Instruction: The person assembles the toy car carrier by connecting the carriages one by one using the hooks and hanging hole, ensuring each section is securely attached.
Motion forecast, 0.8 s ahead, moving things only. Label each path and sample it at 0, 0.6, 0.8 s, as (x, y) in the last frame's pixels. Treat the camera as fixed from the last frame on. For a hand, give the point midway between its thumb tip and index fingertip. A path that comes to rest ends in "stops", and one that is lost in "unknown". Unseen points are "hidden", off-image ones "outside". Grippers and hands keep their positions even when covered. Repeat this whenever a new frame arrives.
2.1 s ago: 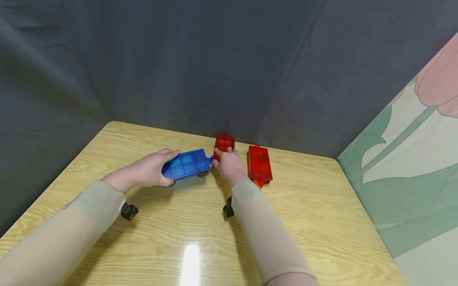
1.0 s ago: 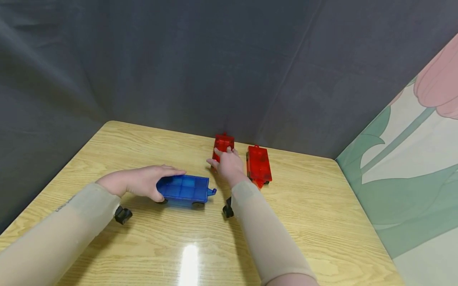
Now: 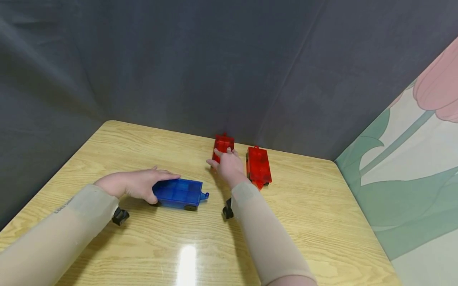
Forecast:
left hand: (172, 188) (192, 189) (196, 192)

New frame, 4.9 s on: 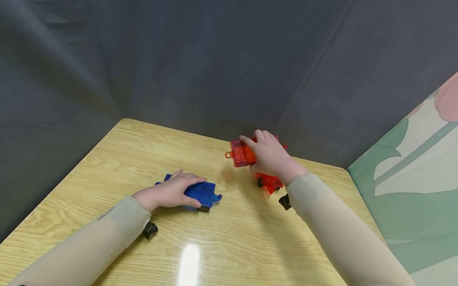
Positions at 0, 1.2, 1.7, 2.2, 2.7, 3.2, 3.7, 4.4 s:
red toy carriage: (255, 152) (256, 182) (253, 188) (251, 194) (250, 200) (250, 202) stops
right hand: (250, 153) (249, 180) (245, 186) (244, 193) (243, 198) (243, 200) stops

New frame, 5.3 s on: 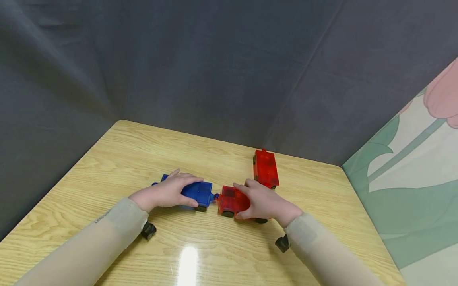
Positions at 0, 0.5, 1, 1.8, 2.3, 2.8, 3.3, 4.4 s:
right hand: (239, 202) (252, 205) (265, 207) (267, 207) (267, 208) (267, 208) (273, 200) (276, 161)

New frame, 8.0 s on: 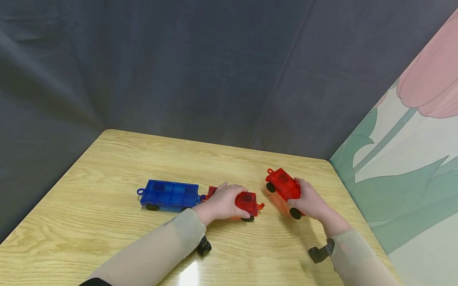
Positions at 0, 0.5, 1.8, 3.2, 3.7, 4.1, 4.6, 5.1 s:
red toy carriage: (291, 191) (294, 197) (295, 204) (293, 208) (292, 209) stops
right hand: (296, 190) (298, 197) (300, 205) (300, 209) (299, 210) stops

